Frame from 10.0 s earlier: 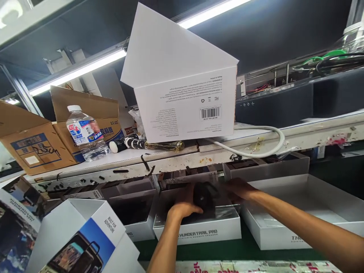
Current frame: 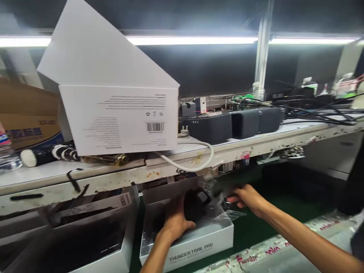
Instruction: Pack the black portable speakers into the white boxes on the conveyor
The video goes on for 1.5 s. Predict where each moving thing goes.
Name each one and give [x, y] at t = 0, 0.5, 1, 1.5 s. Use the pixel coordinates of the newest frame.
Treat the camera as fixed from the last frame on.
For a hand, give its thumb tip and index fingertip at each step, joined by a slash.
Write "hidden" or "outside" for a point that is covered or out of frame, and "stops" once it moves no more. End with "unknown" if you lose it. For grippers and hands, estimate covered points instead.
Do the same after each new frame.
black portable speaker: [192, 209] [187, 215] [179, 231] [176, 237]
clear plastic end insert: [219, 199] [212, 208] [207, 218] [203, 227]
left hand: [193, 228]/[185, 192] [189, 236]/[181, 196] [186, 246]/[188, 202] [194, 251]/[190, 229]
right hand: [233, 190]/[228, 189] [215, 196]/[213, 197] [199, 222]/[199, 203] [201, 250]/[195, 225]

